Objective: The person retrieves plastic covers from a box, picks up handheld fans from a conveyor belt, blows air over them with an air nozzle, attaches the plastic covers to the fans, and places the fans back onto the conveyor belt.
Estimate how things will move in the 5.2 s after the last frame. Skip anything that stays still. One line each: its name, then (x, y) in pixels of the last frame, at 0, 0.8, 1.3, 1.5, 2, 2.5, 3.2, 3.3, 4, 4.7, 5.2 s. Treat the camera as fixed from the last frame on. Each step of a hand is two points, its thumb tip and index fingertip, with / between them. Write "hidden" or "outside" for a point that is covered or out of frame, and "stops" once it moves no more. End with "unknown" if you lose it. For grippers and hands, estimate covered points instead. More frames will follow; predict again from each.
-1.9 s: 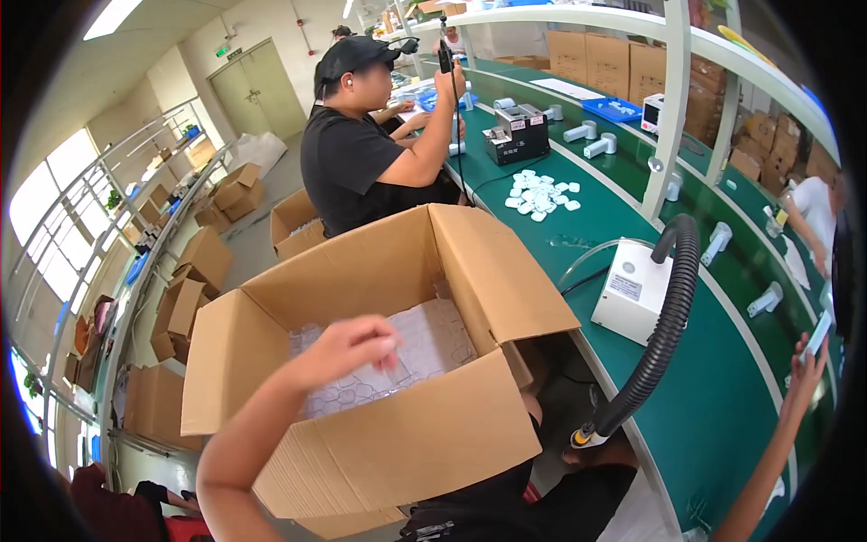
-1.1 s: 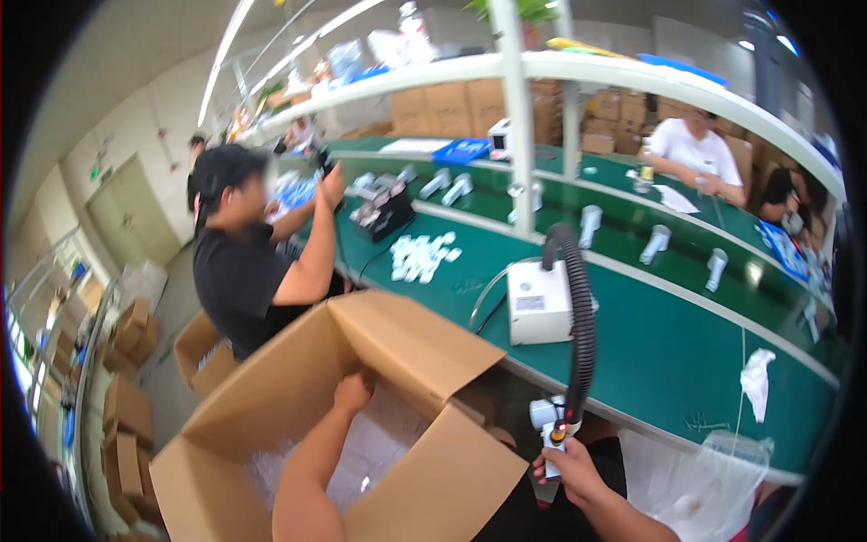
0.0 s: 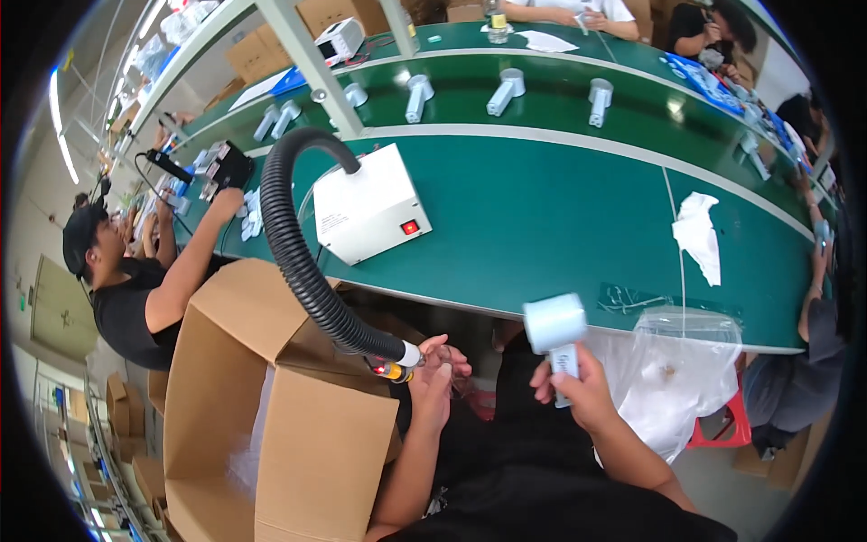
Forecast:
light blue handheld fan: (559, 341) (510, 355) (499, 398) (493, 417) (483, 450) (461, 452) (466, 453) (469, 451) (500, 433) (588, 86) (565, 103)
clear plastic cover: (442, 360) (490, 382) (513, 413) (520, 423) (507, 442) (483, 448) (489, 448) (491, 446) (520, 427) (582, 97) (565, 115)
left hand: (448, 366)/(444, 338) (498, 395)/(486, 365) (524, 420)/(493, 372) (420, 397)/(454, 366) (471, 413)/(499, 416) (466, 414)/(492, 420) (450, 414)/(476, 409) (449, 414)/(475, 409) (451, 400)/(487, 397) (422, 438)/(441, 431) (435, 432)/(457, 425)
right hand: (555, 374)/(546, 353) (496, 373)/(488, 351) (504, 423)/(507, 384) (525, 443)/(512, 413) (503, 453)/(515, 439) (487, 458)/(508, 443) (503, 459)/(490, 438) (511, 457)/(490, 436) (531, 435)/(518, 434) (578, 117)/(581, 108) (632, 98)/(632, 103)

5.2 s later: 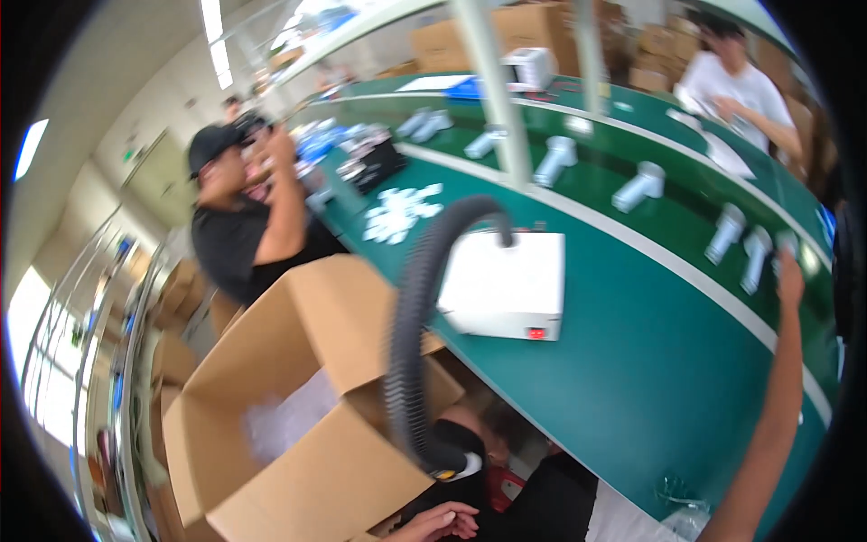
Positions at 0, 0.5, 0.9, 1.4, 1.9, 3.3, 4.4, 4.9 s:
light blue handheld fan: (786, 251) (690, 385) (484, 503) (472, 442) (578, 494) (502, 525) (458, 535) (442, 533)
clear plastic cover: hidden hidden (325, 352) (238, 403) (481, 508) outside (504, 541) outside
left hand: (451, 516)/(472, 515) (261, 412)/(271, 404) (327, 358)/(324, 346) (245, 403)/(241, 388) (477, 513)/(477, 498) (495, 528)/(513, 488) (487, 503)/(511, 509) (482, 495)/(508, 513)

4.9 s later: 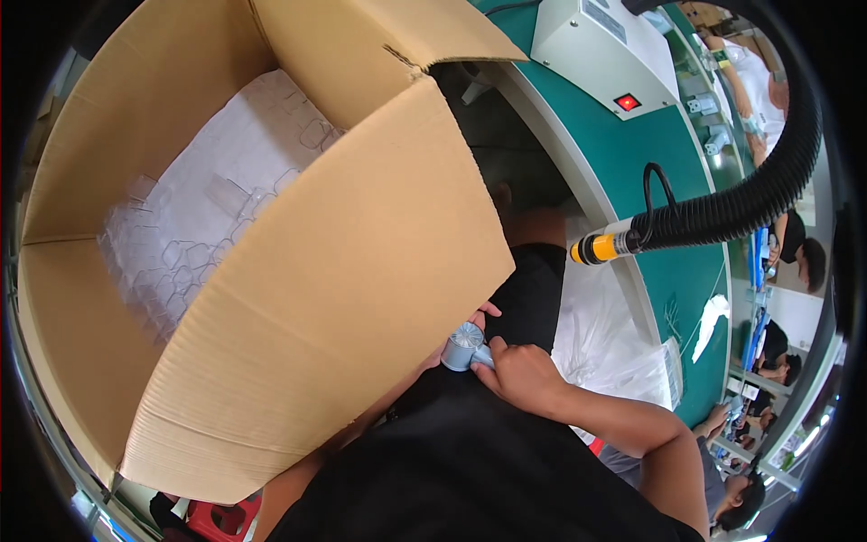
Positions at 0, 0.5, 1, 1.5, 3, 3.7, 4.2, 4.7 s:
light blue handheld fan: (469, 350) (474, 342) (517, 368) (520, 370) (762, 316) (767, 260) (746, 179) (732, 151)
clear plastic cover: (484, 358) (493, 343) (540, 383) (536, 385) (754, 330) (763, 274) (743, 185) (730, 162)
left hand: (466, 290)/(491, 317) (451, 284)/(482, 301) (464, 288)/(500, 312) (469, 291)/(503, 316) (456, 270)/(487, 292) (464, 267)/(494, 286) (458, 270)/(489, 285) (473, 267)/(494, 280)
right hand: (476, 368)/(502, 360) (483, 354)/(499, 335) (540, 391)/(514, 367) (539, 399)/(516, 381) (709, 319)/(699, 300) (709, 251)/(720, 236) (704, 170)/(716, 162) (703, 181)/(717, 167)

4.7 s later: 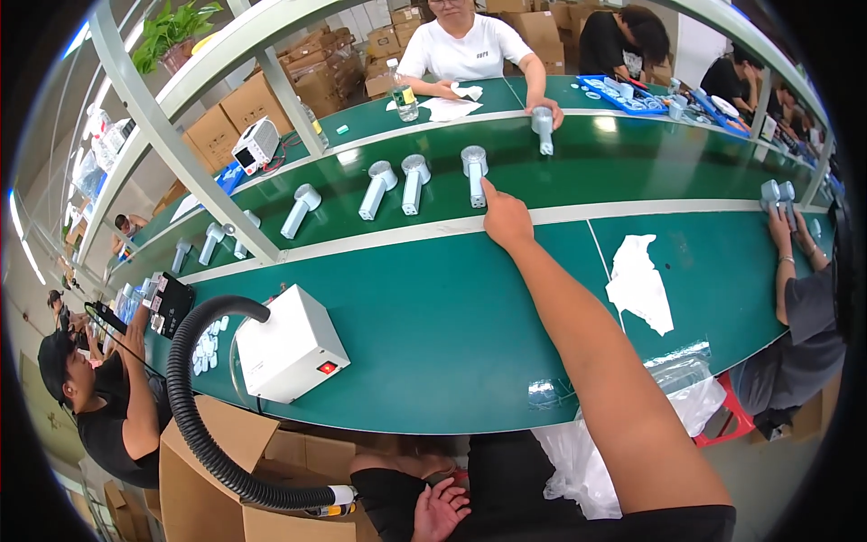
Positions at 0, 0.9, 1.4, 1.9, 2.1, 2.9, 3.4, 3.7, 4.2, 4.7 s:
light blue handheld fan: (543, 129) hidden hidden (707, 330) (503, 506) (400, 488) (393, 505) (492, 523) outside (490, 539)
clear plastic cover: hidden hidden hidden hidden hidden outside outside (427, 519) (444, 518) (393, 476)
left hand: (426, 487)/(452, 478) outside/(421, 539) outside/(206, 536) (245, 540)/(241, 536) outside outside outside (406, 518)/(415, 506) (452, 523)/(450, 505) (406, 480)/(391, 460)
right hand: (496, 209)/(487, 181) (554, 161)/(557, 152) unknown

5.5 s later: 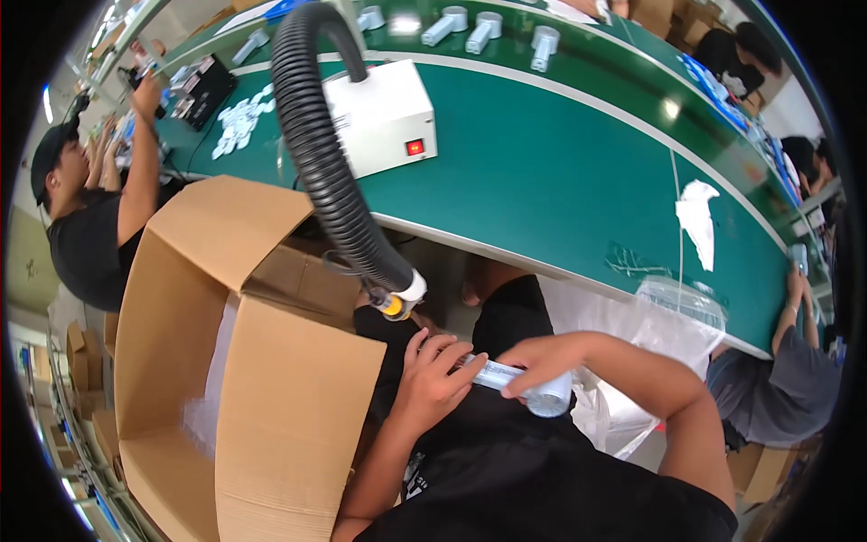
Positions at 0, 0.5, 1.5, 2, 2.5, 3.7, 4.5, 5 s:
light blue handheld fan: (526, 385) (493, 359) (461, 362) (478, 368) (482, 380) (465, 402) hidden hidden
clear plastic cover: (474, 369) (484, 384) (461, 391) (498, 389) (508, 391) (489, 394) hidden hidden
left hand: (465, 381)/(481, 359) (500, 377)/(496, 361) (427, 340)/(452, 311) (420, 357)/(452, 333) (430, 347)/(450, 335) (443, 357)/(473, 363) (435, 350)/(465, 352) (450, 371)/(476, 372)
right hand: (504, 396)/(508, 393) (494, 327)/(484, 308) (507, 372)/(499, 350) (516, 390)/(478, 382) (498, 386)/(487, 391) (485, 409)/(503, 391) (459, 410)/(471, 391) (454, 410)/(470, 386)

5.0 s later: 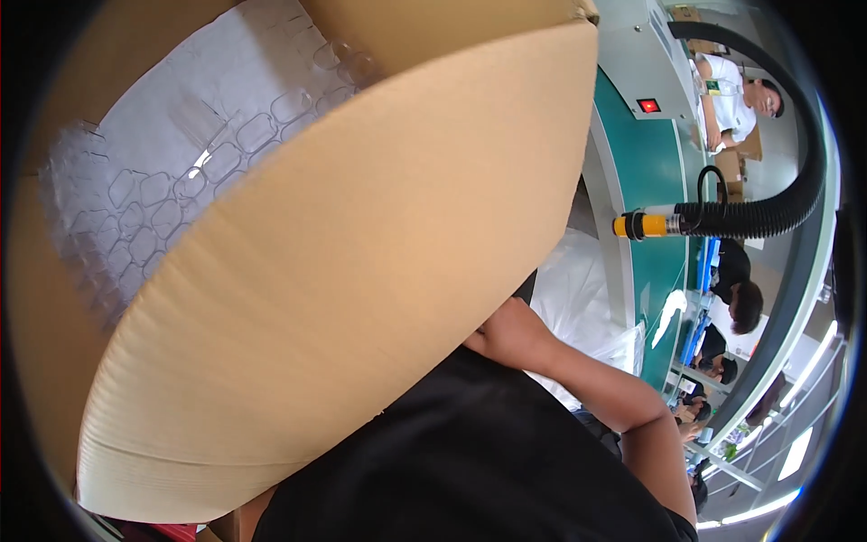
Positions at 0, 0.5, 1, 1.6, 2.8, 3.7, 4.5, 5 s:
light blue handheld fan: hidden (528, 352) (532, 332) (529, 332) (748, 234) (749, 216) stops
clear plastic cover: hidden (545, 355) (527, 338) (542, 347) (744, 239) (746, 222) stops
left hand: (448, 275)/(464, 292) (455, 251)/(476, 276) (459, 260)/(469, 286) (459, 261)/(471, 284) (450, 224)/(463, 238) (438, 227)/(455, 241) (446, 224)/(460, 238) (445, 220)/(457, 235)
right hand: (455, 327)/(472, 308) (495, 325)/(474, 322) (525, 354)/(508, 315) (531, 361)/(521, 337) (676, 187)/(697, 183) (676, 196)/(690, 191) (675, 188)/(682, 179) (674, 187)/(680, 175)

